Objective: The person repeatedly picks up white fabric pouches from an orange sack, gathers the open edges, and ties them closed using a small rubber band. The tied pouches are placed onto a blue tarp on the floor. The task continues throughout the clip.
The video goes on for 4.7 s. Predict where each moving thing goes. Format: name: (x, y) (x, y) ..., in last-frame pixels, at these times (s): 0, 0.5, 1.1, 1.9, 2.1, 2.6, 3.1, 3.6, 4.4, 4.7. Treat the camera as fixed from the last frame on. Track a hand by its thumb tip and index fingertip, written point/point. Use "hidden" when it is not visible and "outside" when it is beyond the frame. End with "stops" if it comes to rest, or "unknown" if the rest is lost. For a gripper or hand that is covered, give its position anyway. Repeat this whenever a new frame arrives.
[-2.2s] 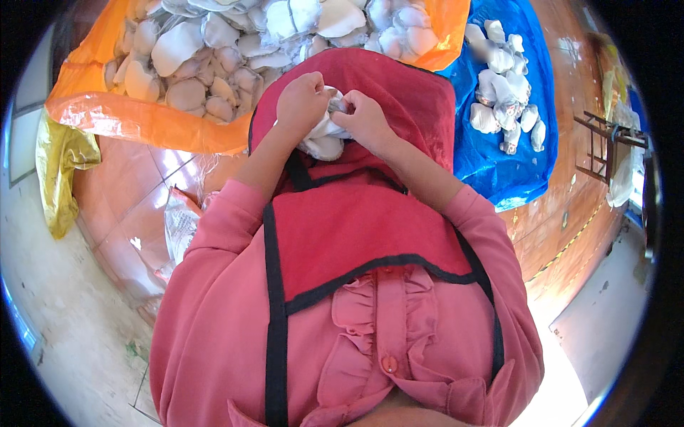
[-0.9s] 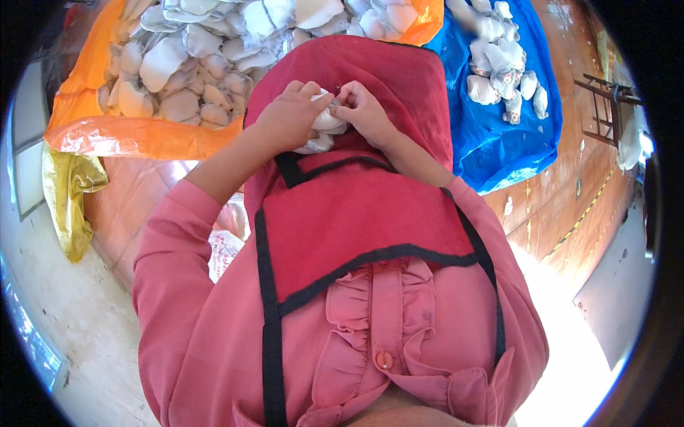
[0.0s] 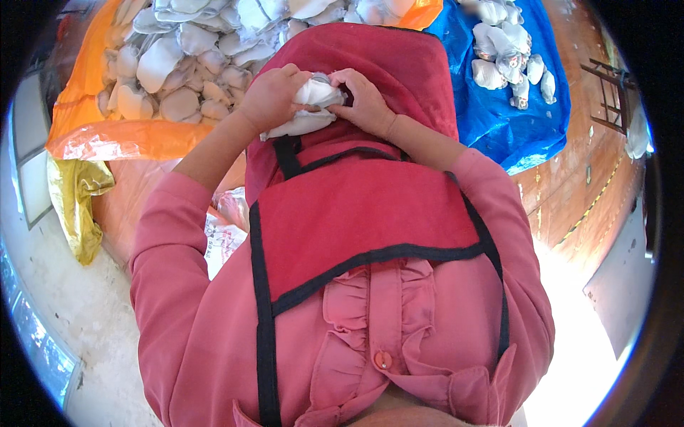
left hand: (309, 107)/(310, 80) (302, 93)/(298, 66) (298, 80)/(284, 63) (291, 85)/(302, 70) (292, 83)/(305, 66) stops
right hand: (332, 107)/(334, 84) (317, 92)/(323, 70) (315, 75)/(320, 58) (329, 78)/(331, 68) (328, 77)/(329, 66) (335, 81)/(328, 66) (342, 87)/(328, 72) (335, 75)/(329, 69) (331, 70)/(326, 68) (335, 65)/(324, 66)

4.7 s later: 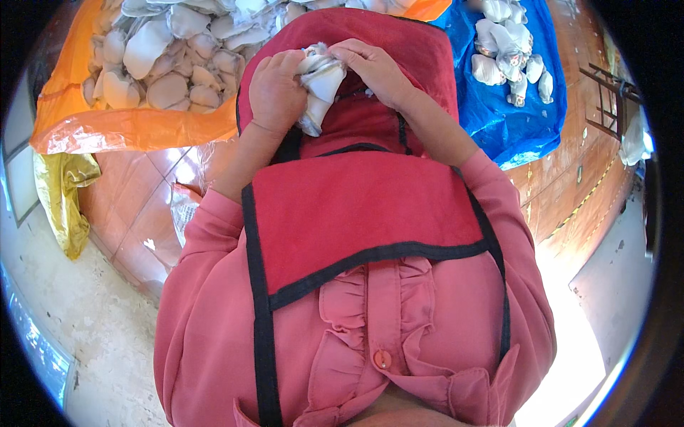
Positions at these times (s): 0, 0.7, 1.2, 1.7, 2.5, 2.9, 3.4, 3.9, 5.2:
white fabric pouch: (321, 85) (294, 94) (310, 96) (302, 110) (301, 119) (306, 121) (300, 124) (306, 123) (307, 127)
left hand: (295, 73)/(303, 57) (291, 80)/(284, 60) (302, 86)/(292, 65) (295, 93)/(291, 75) (288, 97)/(284, 94) (300, 106)/(286, 97) (293, 114)/(283, 102) (291, 113)/(280, 103) (292, 121)/(282, 114)
right hand: (338, 54)/(325, 53) (325, 75)/(299, 45) (320, 77)/(309, 49) (304, 87)/(304, 64) (302, 100)/(313, 81) (305, 101)/(315, 83) (301, 102)/(312, 87) (308, 110)/(309, 87) (310, 111)/(310, 98)

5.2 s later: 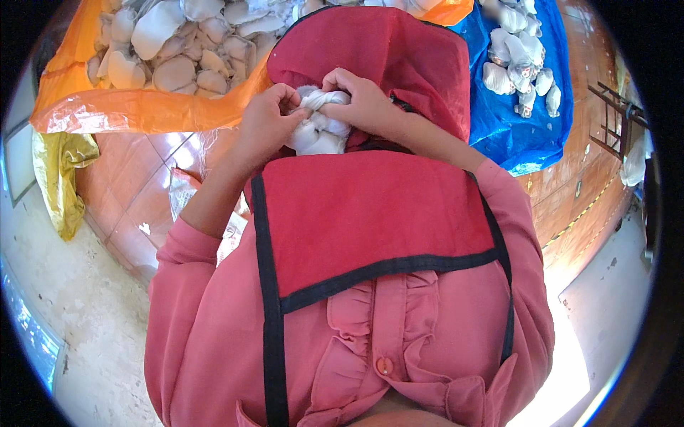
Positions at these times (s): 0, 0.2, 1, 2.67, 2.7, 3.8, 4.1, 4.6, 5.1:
white fabric pouch: (320, 121) (324, 122) (317, 126) (301, 131) (301, 131) (274, 132) (275, 130) (283, 135) (281, 145)
left hand: (305, 113)/(296, 105) (304, 113)/(293, 104) (295, 115)/(296, 100) (288, 144)/(278, 137) (287, 144)/(277, 137) (266, 142)/(260, 132) (270, 142)/(270, 133) (281, 145)/(269, 143) (274, 162)/(262, 157)
right hand: (324, 105)/(325, 91) (336, 100)/(327, 99) (317, 127)/(321, 100) (314, 137)/(298, 115) (312, 137)/(297, 115) (275, 151)/(285, 118) (275, 148)/(284, 113) (289, 149)/(285, 124) (291, 152)/(280, 131)

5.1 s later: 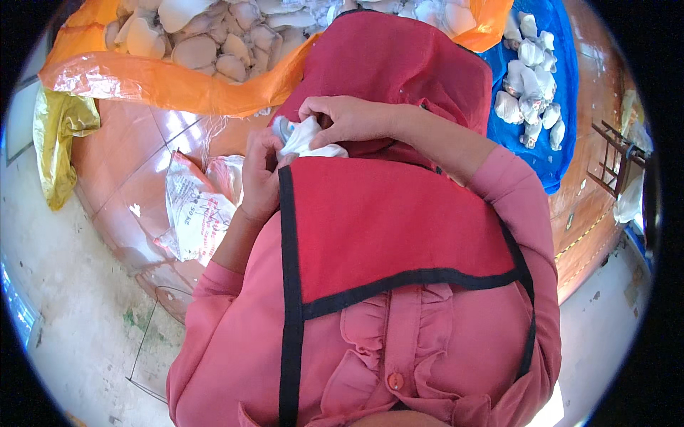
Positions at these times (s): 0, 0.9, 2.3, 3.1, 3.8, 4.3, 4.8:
white fabric pouch: (303, 139) (340, 101) (367, 81) (366, 94) (365, 94) (367, 101) (369, 102)
left hand: (293, 156)/(282, 148) (332, 108)/(310, 78) (340, 67)/(351, 55) (344, 75)/(356, 66) (343, 78)/(358, 68) (346, 81)/(362, 73) (352, 78)/(363, 71)
right hand: (314, 148)/(304, 125) (327, 82)/(349, 78) (364, 46)/(357, 32) (370, 65)/(373, 51) (375, 68)/(377, 49) (377, 72)/(383, 63) (382, 78)/(374, 60)

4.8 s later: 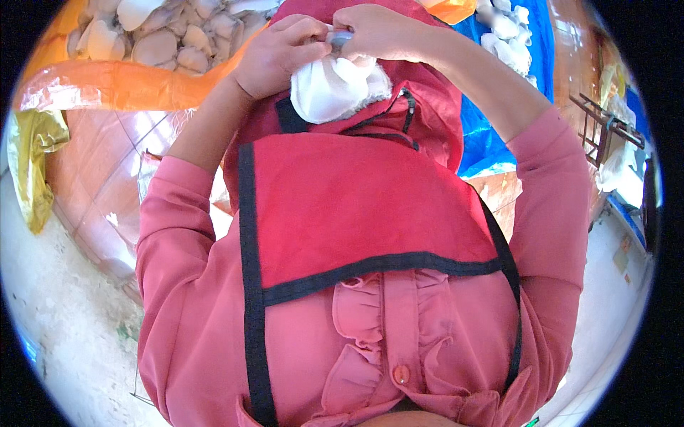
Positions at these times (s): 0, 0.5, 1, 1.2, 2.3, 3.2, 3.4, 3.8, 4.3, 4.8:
white fabric pouch: (336, 81) (333, 87) (336, 78) (333, 75) (308, 60) (280, 57) (300, 60) (316, 58) (323, 38) (325, 48)
left hand: (315, 57)/(327, 49) (315, 64)/(327, 56) (307, 65)/(324, 54) (303, 58)/(322, 49) (300, 70)/(291, 66) (322, 50)/(316, 30) (322, 52)/(313, 31) (327, 62)/(320, 28) (339, 47)/(338, 6) (328, 51)/(311, 36)
right hand: (348, 55)/(338, 38) (358, 66)/(353, 49) (338, 38)/(341, 35) (331, 36)/(340, 32) (314, 51)/(327, 51) (308, 42)/(319, 43) (307, 44)/(317, 45) (324, 34)/(327, 39) (331, 21)/(335, 25) (326, 34)/(333, 37)

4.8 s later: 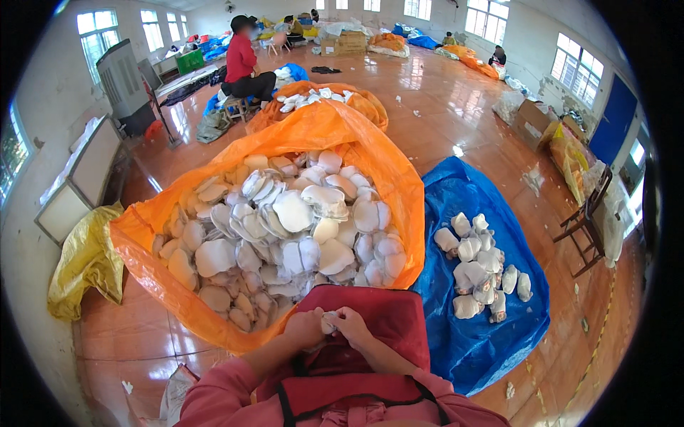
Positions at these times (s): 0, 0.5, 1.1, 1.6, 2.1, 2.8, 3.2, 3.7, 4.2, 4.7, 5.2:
white fabric pouch: (326, 326) (320, 329) (318, 342) (318, 339) (318, 317) (314, 343) (311, 353) (309, 355) (306, 355) (315, 360) (315, 358)
left hand: (328, 327)/(317, 318) (329, 327)/(320, 308) (326, 344)/(322, 330) (326, 341)/(322, 324) (329, 320)/(320, 304) (330, 339)/(326, 324) (322, 341)/(316, 330) (309, 340)/(308, 335) (310, 342)/(310, 336) (315, 349)/(308, 341) (313, 347)/(306, 342)
right hand: (325, 316)/(331, 318) (323, 316)/(328, 314) (324, 324)/(328, 334) (323, 315)/(321, 325) (347, 307)/(345, 303) (335, 334)/(336, 319) (328, 340)/(332, 330) (322, 343)/(328, 334) (322, 344)/(326, 334) (324, 348)/(323, 339) (321, 351)/(317, 339)

